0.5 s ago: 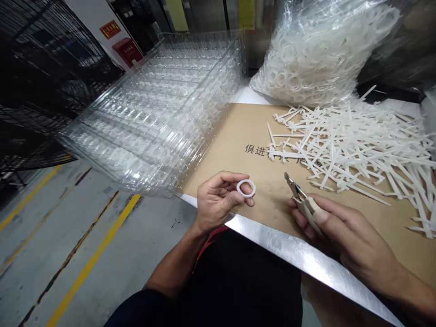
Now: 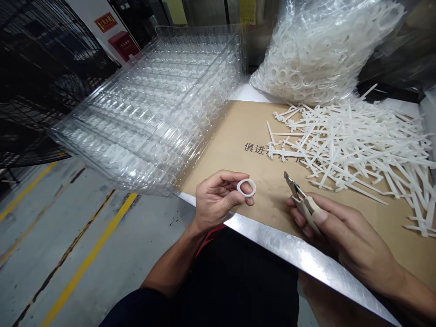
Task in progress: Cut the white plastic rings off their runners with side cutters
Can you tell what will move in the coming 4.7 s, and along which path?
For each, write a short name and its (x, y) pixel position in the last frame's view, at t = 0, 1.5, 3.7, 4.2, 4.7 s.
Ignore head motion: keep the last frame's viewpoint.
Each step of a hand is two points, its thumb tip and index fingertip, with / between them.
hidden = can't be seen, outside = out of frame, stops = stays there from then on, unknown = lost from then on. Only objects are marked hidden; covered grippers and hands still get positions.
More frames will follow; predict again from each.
white plastic ring: (247, 187) outside hidden hidden hidden
left hand: (245, 197)/(246, 178) outside unknown
right hand: (310, 208)/(288, 209) (309, 203)/(296, 216) unknown

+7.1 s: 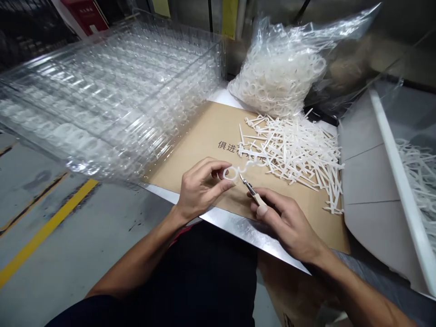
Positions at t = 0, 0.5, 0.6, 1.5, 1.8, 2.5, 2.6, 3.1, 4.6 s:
white plastic runner: (248, 166) (254, 166) (254, 166) (256, 171) (256, 172) (257, 173) (257, 173) (258, 172) (290, 194)
white plastic ring: (260, 162) (263, 161) (263, 161) (266, 167) (267, 168) (268, 169) (268, 169) (270, 170) (295, 189)
right hand: (257, 204)/(247, 201) (257, 201)/(249, 205) (257, 202)/(249, 207) (258, 200)/(249, 209) (258, 201)/(249, 209) (257, 200)/(253, 213) (257, 199)/(251, 212) (256, 198)/(250, 213) (255, 199)/(256, 215)

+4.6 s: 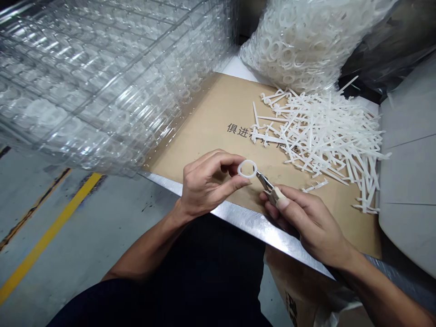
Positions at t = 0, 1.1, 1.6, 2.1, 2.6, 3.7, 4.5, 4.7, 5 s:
side cutters with beige handles: (272, 192) (272, 190) (277, 186) (281, 182) (277, 189) (243, 230) (239, 229) (240, 226) (242, 223)
white plastic ring: (247, 169) (242, 165) (85, 201) hidden hidden hidden hidden hidden hidden
white plastic runner: (313, 187) (313, 187) (313, 187) (313, 187) (313, 187) (313, 187) (271, 176) (264, 175) (262, 175)
white plastic ring: (322, 183) (322, 183) hidden hidden hidden hidden (260, 171) (253, 172) (250, 172)
left hand: (254, 181)/(247, 165) (244, 172)/(243, 157) (78, 208)/(91, 183) outside outside/(0, 86) (301, 173)/(322, 173) (263, 175)/(263, 169) (248, 181)/(253, 173) (249, 179)/(253, 166)

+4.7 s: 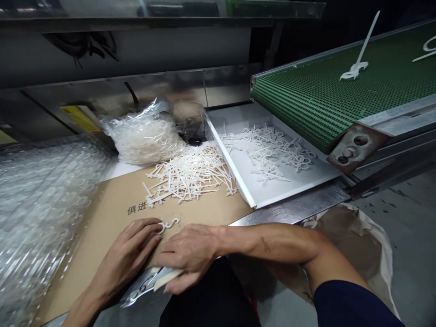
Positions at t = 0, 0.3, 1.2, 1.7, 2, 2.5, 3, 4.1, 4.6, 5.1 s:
side cutters with beige handles: (158, 278) (160, 273) (166, 227) (166, 228) (167, 228) (165, 228) (167, 229) (168, 223) stops
white plastic runner: (172, 223) (170, 223) (145, 210) (147, 212) (150, 213) (149, 213) (150, 213) hidden hidden hidden
white plastic ring: (159, 228) (157, 229) (118, 231) stops
left hand: (158, 238)/(162, 228) (157, 235)/(160, 223) (141, 230)/(136, 222) (141, 231)/(137, 222) (143, 232)/(139, 221) (144, 232)/(139, 221) (144, 232)/(141, 221) (144, 232)/(138, 225) stops
right hand: (162, 290)/(157, 265) (161, 287)/(158, 263) (164, 231)/(171, 241) (164, 232)/(170, 241) (165, 231)/(174, 241) (163, 231)/(175, 240) (163, 231)/(175, 242) (166, 225)/(172, 239) (164, 227)/(170, 240) unknown

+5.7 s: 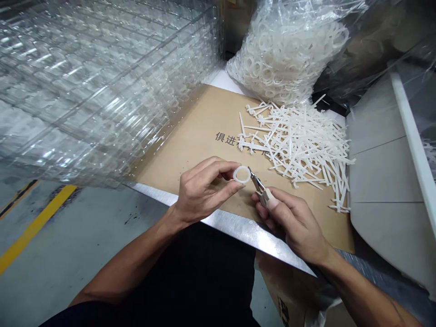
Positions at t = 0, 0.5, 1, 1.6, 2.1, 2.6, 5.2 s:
side cutters with beige handles: (264, 193) (263, 193) (262, 193) (264, 195) (270, 186) (274, 179) hidden
white plastic ring: (242, 174) (242, 176) (242, 176) (238, 173) (166, 204) hidden hidden
left hand: (244, 183)/(242, 170) (244, 184)/(240, 172) (242, 183)/(241, 171) (241, 181)/(241, 168) (167, 218)/(174, 190) unknown

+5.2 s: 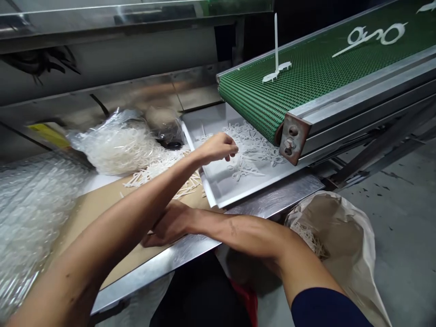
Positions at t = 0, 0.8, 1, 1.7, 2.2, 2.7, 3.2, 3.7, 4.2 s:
side cutters with beige handles: hidden (152, 206) (154, 206) (153, 212) (143, 225) (127, 245) (128, 246) (130, 245) (131, 245)
white runner with two rings: hidden (126, 234) (132, 239) (130, 244) (114, 230) (105, 233) (107, 234) (112, 232) (113, 231)
left hand: (236, 151)/(234, 156) (100, 251)/(110, 242) (105, 258)/(119, 245) (115, 258)/(119, 245) (104, 249)/(101, 244) (98, 251)/(91, 245) (101, 252)/(94, 245) (104, 251)/(96, 245) (106, 251)/(99, 244)
right hand: (137, 244)/(155, 234) (150, 214)/(154, 205) (153, 213)/(155, 204) (151, 219)/(151, 208) (141, 232)/(139, 224) (120, 248)/(133, 260) (120, 250)/(133, 262) (123, 249)/(133, 260) (126, 248)/(134, 260)

